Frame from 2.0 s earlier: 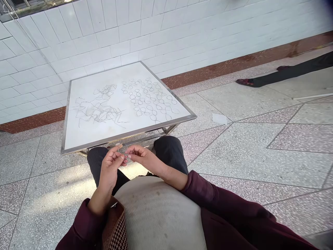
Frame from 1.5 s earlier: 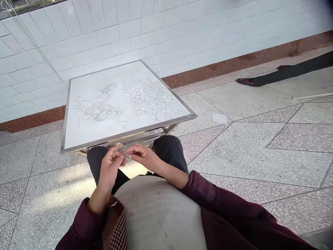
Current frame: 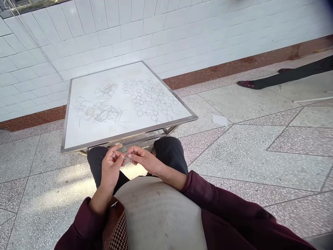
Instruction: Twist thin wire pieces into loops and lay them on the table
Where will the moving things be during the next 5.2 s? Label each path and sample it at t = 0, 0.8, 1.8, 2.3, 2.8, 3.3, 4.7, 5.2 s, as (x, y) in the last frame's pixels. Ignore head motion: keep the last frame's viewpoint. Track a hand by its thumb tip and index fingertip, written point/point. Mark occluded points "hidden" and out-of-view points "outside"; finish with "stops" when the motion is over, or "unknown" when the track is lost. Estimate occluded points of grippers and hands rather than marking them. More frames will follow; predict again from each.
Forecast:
thin wire piece: (125, 155) (123, 152) (125, 154) (125, 153) (127, 156) (129, 155) (131, 157) (134, 157)
left hand: (124, 154)/(121, 146) (122, 153)/(119, 146) (125, 153)/(122, 146) (124, 152)/(121, 145) (127, 154)/(121, 142) (128, 153)/(125, 145) (131, 157)/(126, 148) (133, 158)/(131, 152)
right hand: (128, 155)/(129, 157) (130, 155)/(127, 157) (130, 154)/(128, 157) (132, 156)/(127, 156) (128, 156)/(127, 155) (132, 153)/(132, 154) (132, 154)/(133, 155) (134, 154)/(137, 154)

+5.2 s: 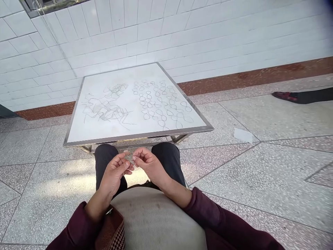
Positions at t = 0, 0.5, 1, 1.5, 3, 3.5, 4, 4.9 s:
left hand: (130, 161)/(129, 154) (133, 167)/(132, 155) (131, 167)/(131, 153) (134, 164)/(133, 152) (136, 167)/(135, 153) (134, 165)/(134, 155) (133, 165)/(132, 155) (136, 168)/(132, 156)

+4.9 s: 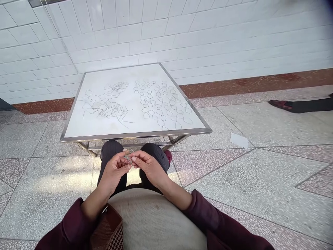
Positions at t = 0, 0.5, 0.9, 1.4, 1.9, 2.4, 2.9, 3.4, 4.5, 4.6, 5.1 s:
thin wire piece: (130, 160) (130, 161) (131, 162) (132, 159) (131, 160) (132, 161) (130, 163) (129, 162) (130, 169) stops
left hand: (133, 165)/(130, 153) (130, 163)/(129, 153) (132, 165)/(131, 153) (131, 161)/(130, 153) (132, 161)/(130, 153) (132, 162)/(130, 153) (131, 161)/(130, 153) (131, 160)/(129, 153) (133, 165)/(129, 149) (133, 165)/(129, 149) (130, 161)/(124, 146)
right hand: (132, 157)/(129, 157) (132, 157)/(132, 158) (132, 156)/(133, 158) (134, 156)/(135, 155) (133, 156)/(134, 157) (132, 156)/(133, 157) (130, 160)/(131, 155) (130, 160)/(130, 155) (137, 162)/(130, 155) (137, 162)/(131, 156) (136, 157)/(134, 156)

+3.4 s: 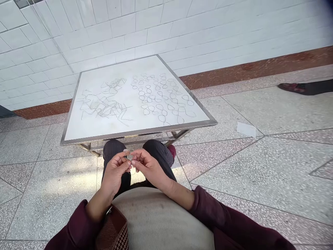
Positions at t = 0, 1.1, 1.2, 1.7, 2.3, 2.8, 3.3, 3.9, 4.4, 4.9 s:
thin wire piece: (130, 162) (131, 170) (131, 170) (129, 170) (129, 171) (129, 172) (127, 170) stops
left hand: (132, 161)/(130, 153) (135, 166)/(130, 150) (135, 166)/(130, 149) (131, 162)/(125, 147) (132, 164)/(124, 147) (134, 168)/(127, 148) (130, 164)/(121, 146) stops
right hand: (132, 161)/(131, 155) (138, 163)/(131, 156) (139, 163)/(132, 156) (137, 158)/(135, 157) (136, 157)/(136, 158) (132, 159)/(130, 161) (136, 156)/(133, 153) (138, 160)/(131, 162) stops

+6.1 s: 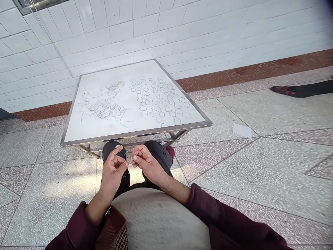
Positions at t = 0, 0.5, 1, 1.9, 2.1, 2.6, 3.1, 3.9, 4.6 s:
thin wire piece: (126, 167) (123, 156) (125, 153) (145, 127) (148, 124) (148, 123) hidden hidden hidden
left hand: (128, 161)/(121, 147) (124, 155)/(120, 146) (124, 155)/(121, 147) (124, 159)/(124, 154) (123, 161)/(124, 157) (123, 161)/(124, 156) (124, 161)/(125, 156) (125, 160)/(126, 156) (141, 142)/(145, 133)
right hand: (133, 156)/(133, 152) (125, 163)/(128, 164) (128, 159)/(133, 163) (146, 129)/(148, 134) (150, 126)/(151, 129) (149, 125)/(149, 127) (151, 128)/(152, 118) (137, 132)/(145, 122) (156, 137)/(156, 128)

